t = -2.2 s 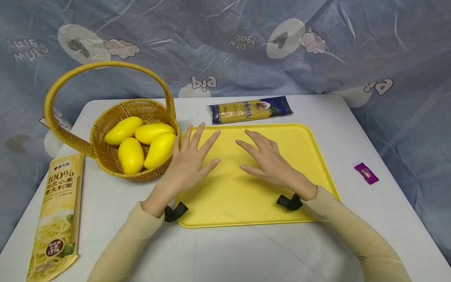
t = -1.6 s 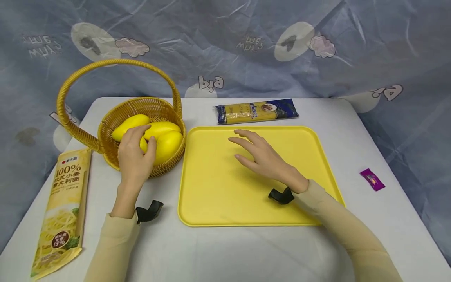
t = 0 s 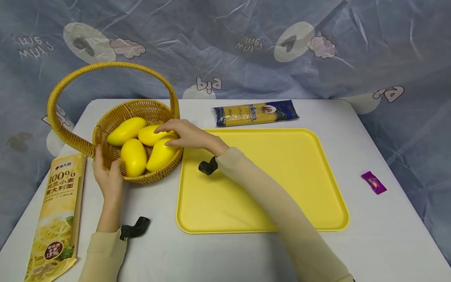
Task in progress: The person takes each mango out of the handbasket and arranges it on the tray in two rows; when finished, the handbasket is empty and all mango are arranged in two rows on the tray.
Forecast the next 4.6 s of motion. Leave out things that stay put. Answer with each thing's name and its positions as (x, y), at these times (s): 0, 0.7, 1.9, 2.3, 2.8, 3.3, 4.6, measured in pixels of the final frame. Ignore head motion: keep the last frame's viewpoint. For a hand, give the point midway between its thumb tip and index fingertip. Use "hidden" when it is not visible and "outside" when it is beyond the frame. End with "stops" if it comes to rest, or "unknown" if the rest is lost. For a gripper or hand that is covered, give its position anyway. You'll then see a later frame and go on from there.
yellow mango: (161, 154) (154, 161) (145, 141) (157, 133) (181, 135) (212, 137) (242, 142)
right hand: (164, 139) (154, 159) (147, 141) (161, 135) (186, 137) (219, 135) (247, 135)

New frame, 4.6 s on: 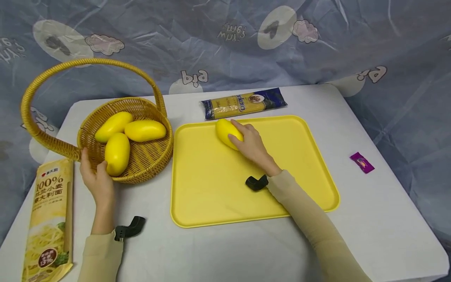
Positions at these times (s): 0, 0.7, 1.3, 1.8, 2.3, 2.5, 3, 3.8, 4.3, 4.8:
right hand: (235, 127) (231, 129) (232, 127) (235, 127) (241, 125) (243, 124) (228, 120) (174, 121) (151, 122) (139, 122)

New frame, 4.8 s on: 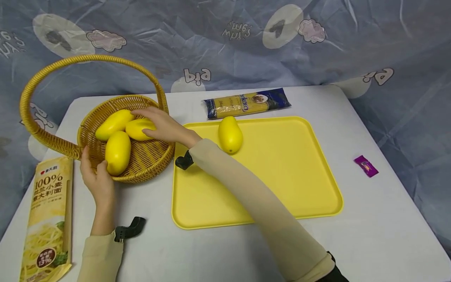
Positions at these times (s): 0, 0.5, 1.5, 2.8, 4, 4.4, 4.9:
yellow mango: (144, 129) (142, 131) (141, 133) (147, 127) (228, 117) (251, 117) (256, 125)
right hand: (141, 121) (138, 130) (139, 139) (150, 121) (241, 109) (264, 110) (266, 116)

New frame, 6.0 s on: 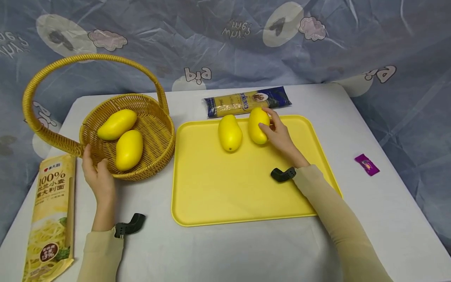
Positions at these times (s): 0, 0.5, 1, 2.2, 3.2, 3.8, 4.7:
right hand: (266, 115) (274, 117) (269, 119) (272, 118) (278, 116) (281, 106) (230, 108)

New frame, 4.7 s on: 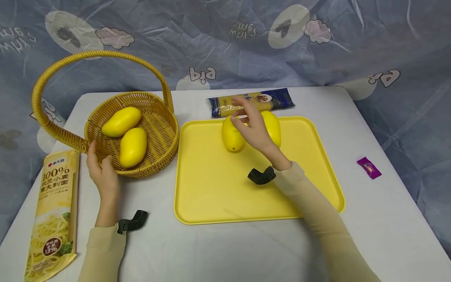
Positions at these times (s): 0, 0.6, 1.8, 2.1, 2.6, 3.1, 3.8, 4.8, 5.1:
yellow mango: (133, 147) (133, 147) (133, 147) (131, 148) (129, 152) (127, 137) (148, 134) (227, 154) (237, 165)
right hand: (236, 108) (184, 114) (131, 130) (126, 138) (123, 150) (124, 133) (151, 132) (231, 152) (241, 162)

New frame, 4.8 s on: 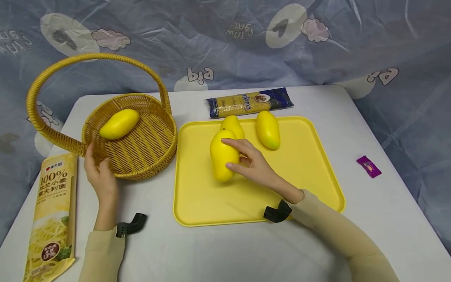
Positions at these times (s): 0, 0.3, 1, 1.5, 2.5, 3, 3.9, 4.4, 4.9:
yellow mango: (225, 155) (235, 166) (238, 179) stops
right hand: (229, 153) (240, 163) (241, 175) (244, 171) (244, 169) (250, 167) (229, 140) (188, 123) (158, 110)

